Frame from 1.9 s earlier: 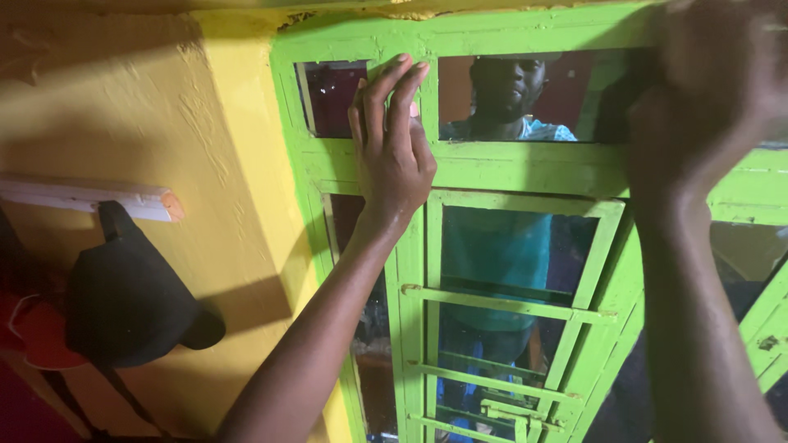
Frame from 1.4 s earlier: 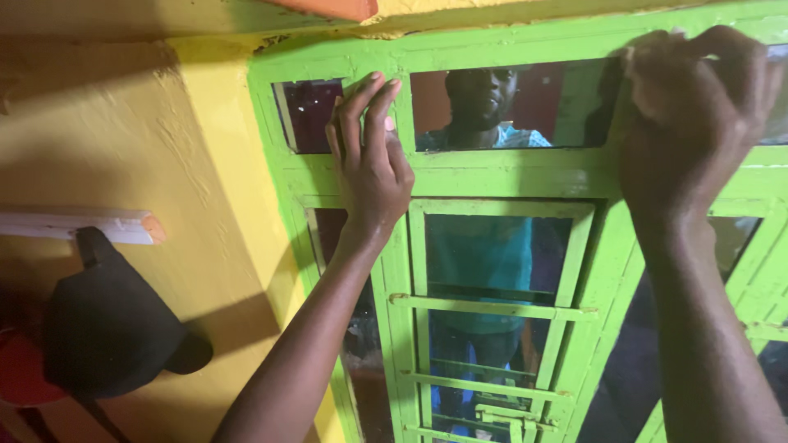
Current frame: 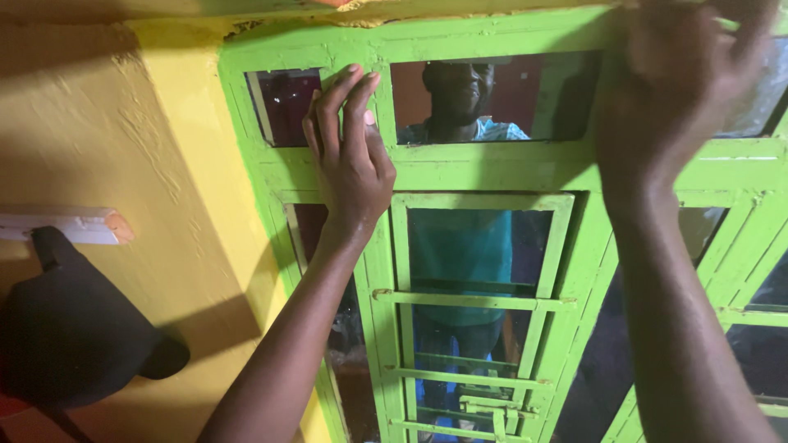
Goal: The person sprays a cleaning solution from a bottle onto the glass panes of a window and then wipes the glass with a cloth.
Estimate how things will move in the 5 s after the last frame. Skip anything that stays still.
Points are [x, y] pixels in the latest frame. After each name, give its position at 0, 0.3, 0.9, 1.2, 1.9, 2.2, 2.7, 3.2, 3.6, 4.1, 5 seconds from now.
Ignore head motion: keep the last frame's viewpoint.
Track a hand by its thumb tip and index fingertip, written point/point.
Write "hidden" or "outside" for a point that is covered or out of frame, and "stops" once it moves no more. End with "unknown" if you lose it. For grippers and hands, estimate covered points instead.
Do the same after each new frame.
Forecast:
beige cloth: [650, 43] [640, 58] [609, 157] [623, 115] [582, 161] [627, 126] [623, 151] [637, 147] [619, 148] [585, 198] [490, 389]
left hand: [364, 119]/[371, 77] [367, 122]/[371, 82] [365, 125]/[370, 84] [365, 123]/[372, 86] [366, 124]/[371, 85] [362, 126]/[369, 86] [363, 121]/[369, 77] [369, 123]/[372, 81] [367, 122]/[366, 79] [364, 153]/[370, 152] [476, 364]/[474, 349]
right hand: [614, 66]/[625, 32] [614, 71]/[625, 51] [607, 160]/[603, 155] [612, 115]/[615, 104] [576, 149]/[585, 154] [621, 114]/[617, 116] [610, 147]/[616, 142] [625, 156]/[626, 145] [617, 149]/[618, 146] [572, 193]/[582, 181] [525, 367]/[508, 353]

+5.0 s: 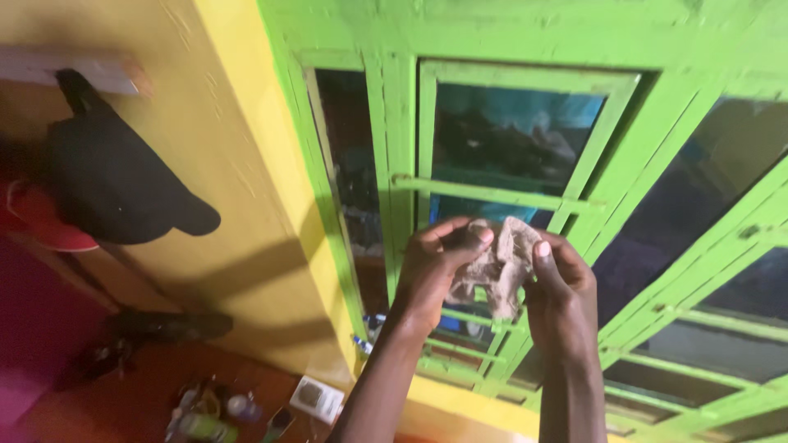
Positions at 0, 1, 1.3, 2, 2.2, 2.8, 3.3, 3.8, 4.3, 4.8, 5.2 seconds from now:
beige cloth: [499, 265] [488, 291] [514, 290] [511, 292] [516, 272] [638, 161] [573, 101] [460, 113] [460, 101] [576, 104] [514, 95]
left hand: [489, 240]/[488, 228] [488, 269]/[486, 257] [487, 269]/[489, 259] [516, 260]/[513, 254] [517, 261]/[510, 261] [460, 235]/[461, 234] [435, 223]/[434, 226] [416, 216]/[420, 217] [386, 221]/[390, 219] [438, 219]/[442, 221] [449, 214]/[450, 214]
right hand: [537, 247]/[522, 235] [502, 287]/[504, 273] [533, 274]/[531, 259] [536, 267]/[529, 258] [501, 288]/[504, 262] [637, 160]/[629, 153] [531, 115]/[550, 98] [465, 123]/[446, 112] [463, 132]/[460, 115] [552, 138]/[562, 120] [500, 122]/[507, 112]

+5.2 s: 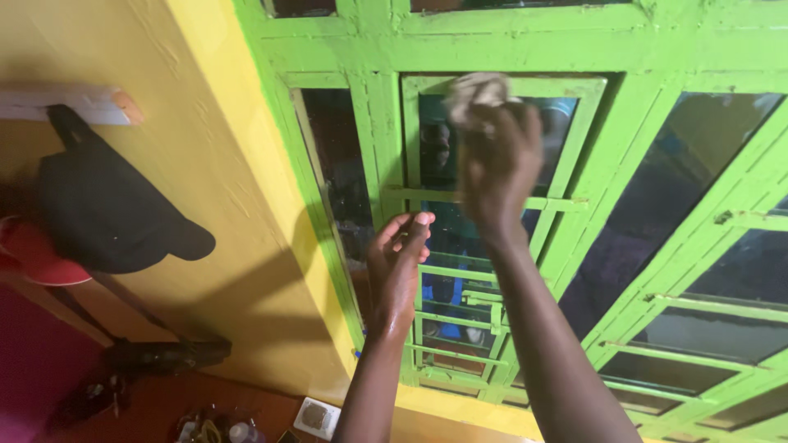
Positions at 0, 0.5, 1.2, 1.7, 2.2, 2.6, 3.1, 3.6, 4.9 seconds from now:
beige cloth: [480, 98] [420, 105] [425, 149] [316, 167] [370, 162] [351, 115] [329, 118] [293, 56] [288, 137]
left hand: [427, 219]/[429, 219] [382, 215]/[386, 215] [397, 225]/[400, 219] [317, 169]/[307, 157] [369, 167]/[369, 150] [350, 130]/[347, 120] [329, 135]/[322, 125] [289, 84]/[285, 71] [298, 158]/[291, 138]
right hand: [469, 126]/[474, 115] [430, 128]/[430, 117] [425, 170]/[418, 159] [361, 229]/[361, 188] [436, 200]/[432, 193] [411, 201]/[401, 184] [393, 194]/[387, 176] [391, 197]/[388, 179] [384, 197]/[384, 184]

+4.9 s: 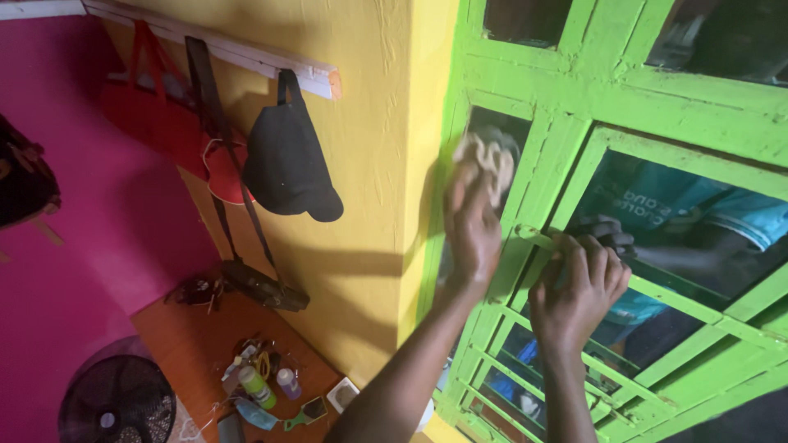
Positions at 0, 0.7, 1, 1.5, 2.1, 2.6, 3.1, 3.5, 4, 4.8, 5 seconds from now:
beige cloth: [488, 162] [484, 119] [513, 168] [574, 152] [544, 165] [469, 210] [502, 231] [484, 140] [460, 203] [480, 225] [485, 250]
left hand: [486, 184]/[492, 164] [478, 132]/[480, 113] [504, 184]/[511, 172] [560, 176]/[564, 158] [537, 180]/[539, 171] [466, 212]/[463, 206] [496, 241]/[508, 237] [473, 161]/[472, 151] [452, 220]/[452, 207] [472, 239]/[459, 229] [486, 264]/[483, 259]
right hand: [556, 254]/[563, 241] [564, 258]/[566, 237] [567, 255]/[567, 240] [576, 264]/[568, 243] [575, 272]/[569, 245] [578, 265]/[570, 250] [580, 269]/[567, 253] [572, 280]/[563, 256] [564, 287]/[560, 264] [560, 283]/[555, 264] [558, 284]/[558, 267]

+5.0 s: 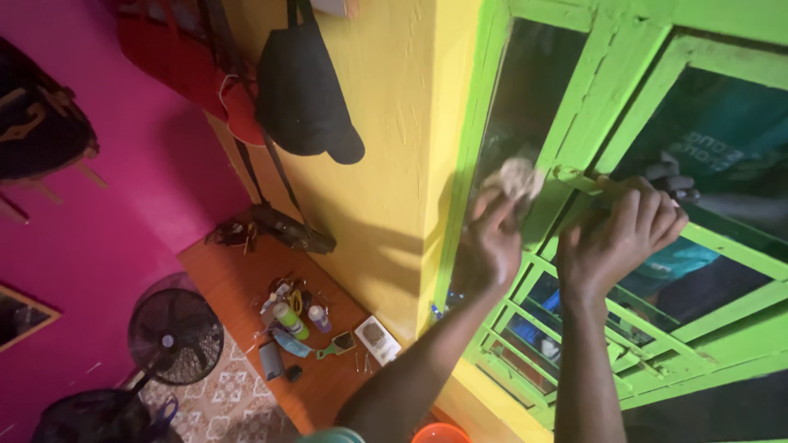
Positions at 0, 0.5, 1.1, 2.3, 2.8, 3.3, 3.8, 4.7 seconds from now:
beige cloth: [517, 180] [597, 152] [573, 169] [448, 340] [473, 372] [573, 442] [606, 407] [599, 393]
white spray bottle with blue nozzle: [437, 313] [437, 313] [437, 313] [449, 322] [488, 347] [630, 433] outside outside
left hand: [517, 196]/[514, 189] [574, 167]/[588, 152] [562, 186]/[573, 165] [468, 320]/[456, 330] [494, 345]/[487, 355] [633, 407]/[625, 417] [669, 370]/[687, 378] [640, 332]/[652, 348]
right hand: [600, 218]/[603, 199] [598, 213]/[605, 187] [608, 217]/[604, 192] [520, 338]/[514, 333] [497, 400]/[505, 388] [577, 394]/[618, 356] [785, 404]/outside outside

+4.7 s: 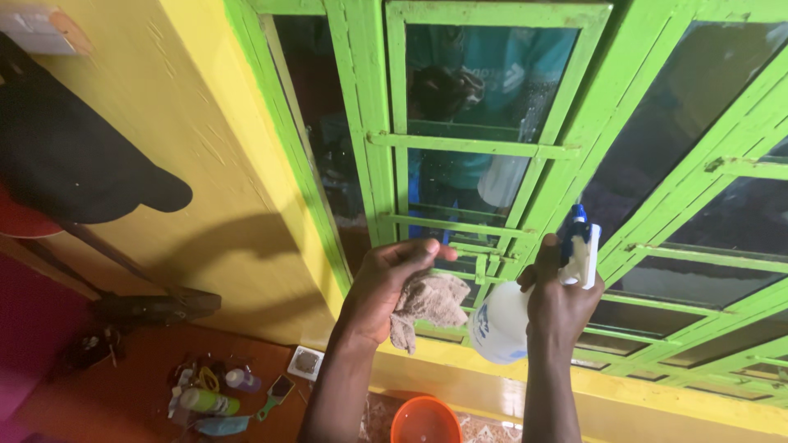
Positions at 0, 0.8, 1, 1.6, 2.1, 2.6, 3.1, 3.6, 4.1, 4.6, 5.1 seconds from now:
beige cloth: [428, 305] [389, 297] [387, 290] [360, 296] [333, 292] [304, 292] [306, 288] [315, 290] [321, 293] [323, 291] [335, 284]
white spray bottle with blue nozzle: [520, 308] [518, 262] [513, 253] [470, 225] [403, 201] [347, 188] [366, 235] [390, 274] [395, 271] [392, 277] [408, 284]
left hand: [432, 246]/[448, 254] [374, 237]/[393, 249] [366, 234]/[383, 244] [333, 240]/[350, 246] [294, 240]/[318, 248] [262, 245]/[288, 252] [265, 243]/[291, 251] [277, 243]/[299, 252] [283, 244]/[307, 253] [287, 246]/[309, 254] [300, 243]/[322, 248]
right hand: [548, 238]/[543, 249] [564, 172]/[556, 191] [563, 148]/[558, 169] [514, 99]/[513, 110] [434, 66]/[437, 79] [369, 60]/[370, 73] [363, 137]/[368, 144] [377, 185]/[388, 186] [390, 182]/[398, 205] [389, 189]/[390, 207] [415, 207]/[414, 207]

